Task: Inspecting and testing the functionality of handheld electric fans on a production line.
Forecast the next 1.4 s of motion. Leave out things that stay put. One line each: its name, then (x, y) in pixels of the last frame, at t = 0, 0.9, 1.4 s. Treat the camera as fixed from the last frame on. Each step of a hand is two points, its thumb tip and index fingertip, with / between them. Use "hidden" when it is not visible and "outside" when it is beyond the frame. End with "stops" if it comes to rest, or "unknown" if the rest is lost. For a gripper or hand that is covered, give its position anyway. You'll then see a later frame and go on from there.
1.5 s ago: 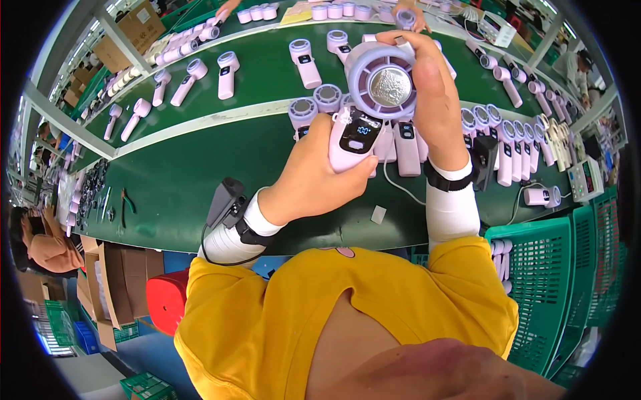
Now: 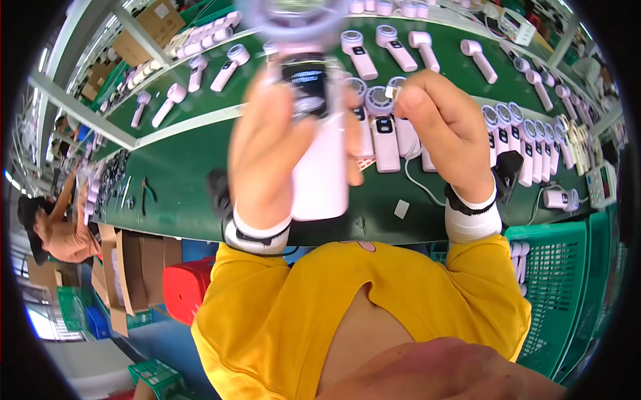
lilac handheld fan with display: (306, 90) (369, 84) (154, 299)
white charging cable: (407, 165) (407, 161) (430, 153)
left hand: (264, 141)/(300, 85) (376, 137)/(372, 70) (201, 376)/(114, 317)
right hand: (404, 96)/(398, 102) (399, 103)/(405, 116) (528, 68)/(514, 62)

